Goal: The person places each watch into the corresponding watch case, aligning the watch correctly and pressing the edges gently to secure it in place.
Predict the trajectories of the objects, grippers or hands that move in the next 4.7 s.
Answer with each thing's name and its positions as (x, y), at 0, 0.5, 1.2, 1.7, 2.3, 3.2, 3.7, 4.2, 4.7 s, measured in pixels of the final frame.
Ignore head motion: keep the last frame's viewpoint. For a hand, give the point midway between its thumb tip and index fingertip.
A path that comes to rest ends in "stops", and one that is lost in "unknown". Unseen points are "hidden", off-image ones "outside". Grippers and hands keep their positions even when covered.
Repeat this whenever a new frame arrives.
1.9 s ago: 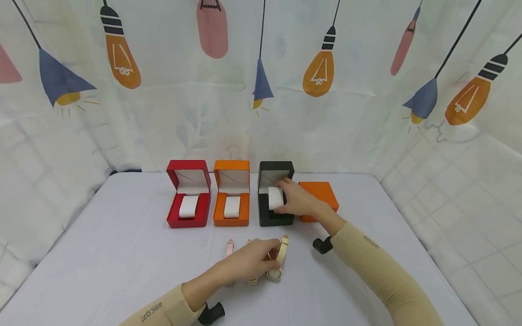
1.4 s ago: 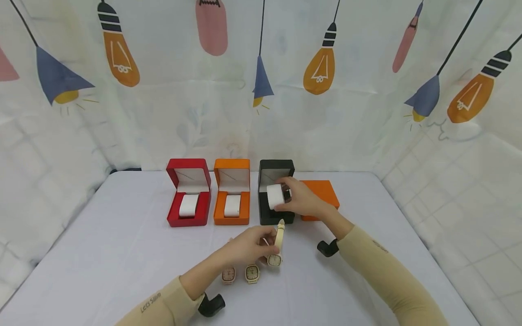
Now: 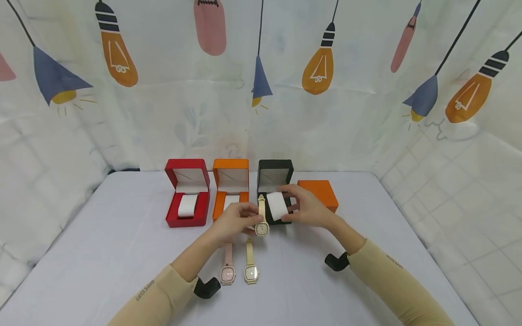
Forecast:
cream-strapped watch: (262, 227) (261, 224) (261, 225) (263, 222) (264, 220) (265, 220) (266, 217) (265, 212) (266, 208)

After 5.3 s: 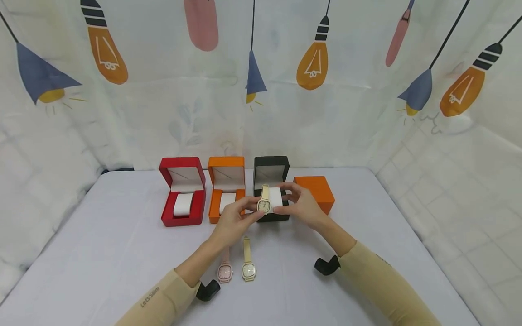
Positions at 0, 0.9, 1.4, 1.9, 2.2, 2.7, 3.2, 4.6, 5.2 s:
white watch cushion: (274, 199) (272, 204) (271, 204) (271, 203) (270, 201) (267, 199) (266, 201) (261, 203) (260, 203)
left hand: (256, 210) (254, 214) (252, 214) (251, 213) (251, 212) (250, 210) (246, 201) stops
right hand: (267, 199) (264, 207) (263, 205) (262, 203) (260, 202) (259, 201) (259, 204) (255, 206) (254, 205)

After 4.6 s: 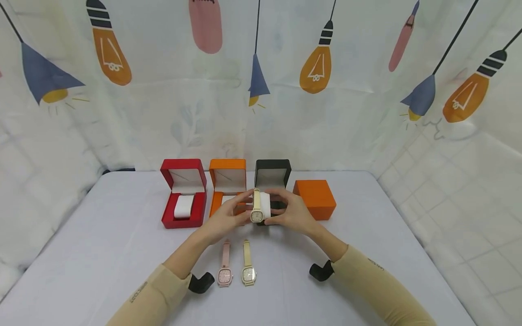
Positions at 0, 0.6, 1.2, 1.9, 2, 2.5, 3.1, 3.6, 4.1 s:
cream-strapped watch: (257, 215) (257, 215) (258, 215) (259, 214) (259, 214) (259, 212) (259, 209) (259, 206) (262, 205)
left hand: (245, 204) (245, 203) (245, 202) (252, 216) (253, 217) (254, 215) (253, 211) (253, 207) (255, 206)

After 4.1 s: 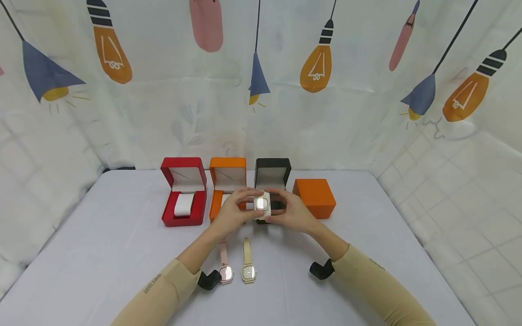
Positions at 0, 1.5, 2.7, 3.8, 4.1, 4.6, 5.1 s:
cream-strapped watch: (262, 204) (272, 199) (272, 201) stops
white watch cushion: (263, 206) (273, 201) stops
left hand: (255, 204) (251, 210) (250, 194) (252, 172) (253, 168) (252, 163) (253, 161)
right hand: (257, 207) (267, 200) (267, 204) (282, 165) (280, 161) (276, 158) (275, 160)

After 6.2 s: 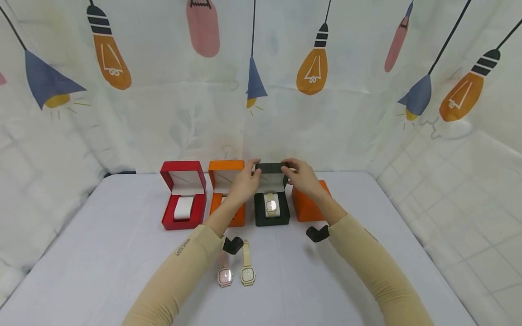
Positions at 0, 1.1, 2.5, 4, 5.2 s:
left hand: (252, 164) (258, 170) (259, 181) (259, 188) (258, 195)
right hand: (273, 165) (272, 171) (273, 181) (273, 187) (274, 194)

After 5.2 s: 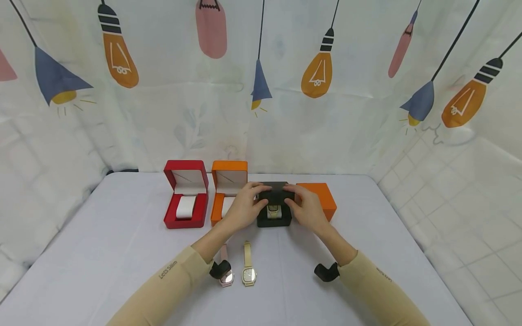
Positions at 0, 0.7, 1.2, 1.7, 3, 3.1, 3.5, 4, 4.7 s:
left hand: (262, 196) (261, 203) (261, 208) (261, 210) (256, 213) (254, 213) (241, 210) (229, 207) (223, 206)
right hand: (277, 195) (276, 204) (275, 209) (275, 212) (275, 219) (275, 219) (272, 227) (263, 245) (254, 259)

